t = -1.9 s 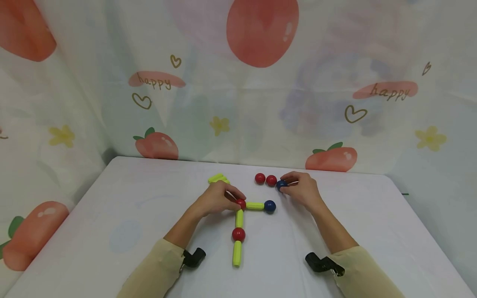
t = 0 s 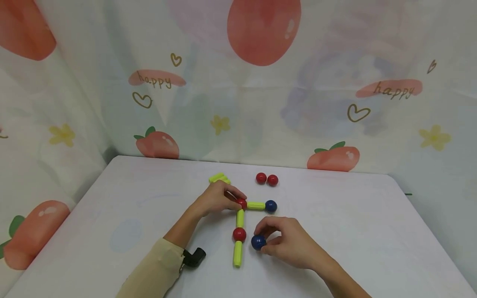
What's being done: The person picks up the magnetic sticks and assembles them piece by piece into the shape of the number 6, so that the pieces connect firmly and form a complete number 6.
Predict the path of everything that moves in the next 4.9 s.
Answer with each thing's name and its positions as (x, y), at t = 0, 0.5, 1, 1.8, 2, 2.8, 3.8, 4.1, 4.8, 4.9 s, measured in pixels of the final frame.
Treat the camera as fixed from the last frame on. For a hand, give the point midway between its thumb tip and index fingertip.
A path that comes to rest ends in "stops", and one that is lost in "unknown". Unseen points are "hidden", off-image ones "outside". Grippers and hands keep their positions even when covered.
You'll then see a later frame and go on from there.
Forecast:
blue magnetic ball: (258, 242) (249, 266) (239, 278) (237, 274) stops
left hand: (253, 202) (253, 202) (252, 202) (253, 202) (253, 202) (252, 202) (252, 202) (251, 202) (235, 184) (234, 183)
right hand: (265, 241) (256, 264) (246, 277) (241, 274) (242, 274) (264, 221) (279, 204) stops

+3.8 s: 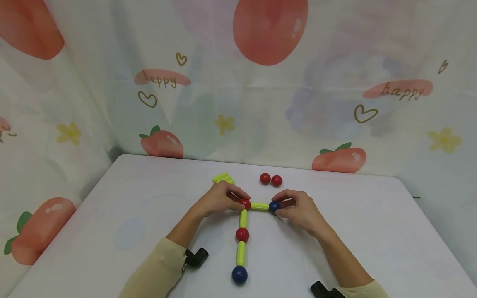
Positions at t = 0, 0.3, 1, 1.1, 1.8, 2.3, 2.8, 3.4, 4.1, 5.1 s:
yellow-green magnetic stick: (230, 181) (230, 181) (228, 183) (228, 183) (230, 188) (230, 189) (237, 193) (253, 209) (265, 229) (263, 237)
left hand: (256, 203) (255, 202) (239, 184) (238, 184) (239, 189) (239, 189) (248, 193) (266, 210) (278, 230) (277, 239)

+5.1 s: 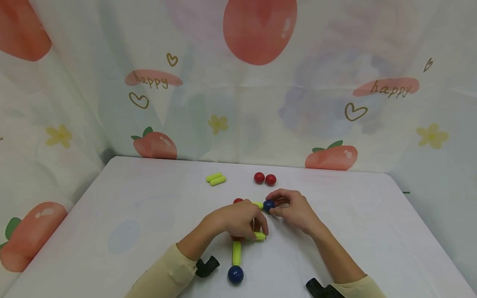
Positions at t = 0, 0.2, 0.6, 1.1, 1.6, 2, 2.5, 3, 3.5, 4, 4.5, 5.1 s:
yellow-green magnetic stick: (218, 180) (218, 180) (218, 180) (218, 180) (218, 180) (218, 180) (219, 180) (220, 179) (220, 180) (219, 183) (220, 185) (223, 191)
left hand: (271, 237) (271, 238) (271, 237) (272, 235) (271, 230) (269, 213) (251, 188) (233, 179) (229, 180) (229, 183) (230, 186) (234, 190)

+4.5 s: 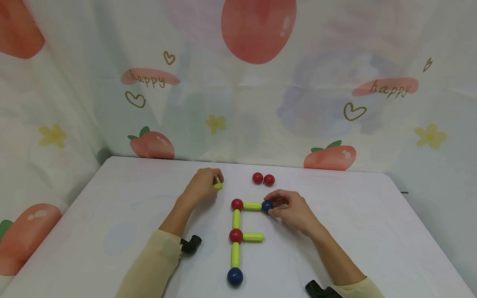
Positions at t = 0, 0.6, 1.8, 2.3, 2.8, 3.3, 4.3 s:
yellow-green magnetic stick: (218, 185) (221, 191) (226, 201) (236, 209) (246, 221) (261, 250) (256, 278)
left hand: (228, 186) (232, 190) (238, 202) (248, 211) (258, 225) (272, 251) (272, 275)

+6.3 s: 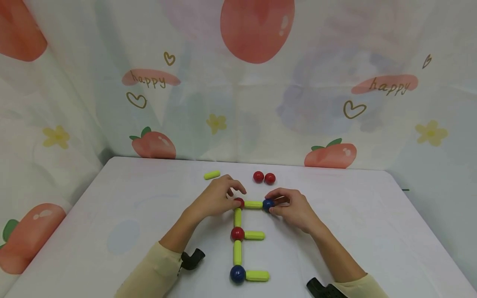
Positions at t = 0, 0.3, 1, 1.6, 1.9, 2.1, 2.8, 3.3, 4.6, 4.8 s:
red magnetic ball: (270, 179) (270, 179) (270, 179) (270, 178) (273, 181) (276, 184) (276, 205) (271, 225) (272, 235) (272, 235)
right hand: (276, 203) (276, 203) (279, 195) (276, 177) (279, 178) (283, 181) (282, 203) (275, 224) (274, 237) (274, 237)

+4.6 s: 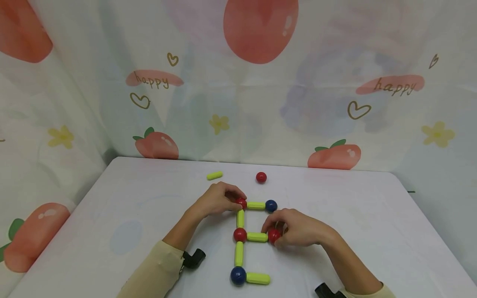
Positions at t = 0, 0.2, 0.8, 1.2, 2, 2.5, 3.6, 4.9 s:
yellow-green magnetic stick: (215, 175) (215, 175) (215, 175) (215, 175) (215, 175) hidden (217, 176) (228, 188)
left hand: (253, 203) (253, 203) (253, 203) (253, 203) (252, 203) (239, 188) (226, 175) (239, 186)
right hand: (277, 239) (277, 238) (276, 236) (278, 219) (278, 204) stops

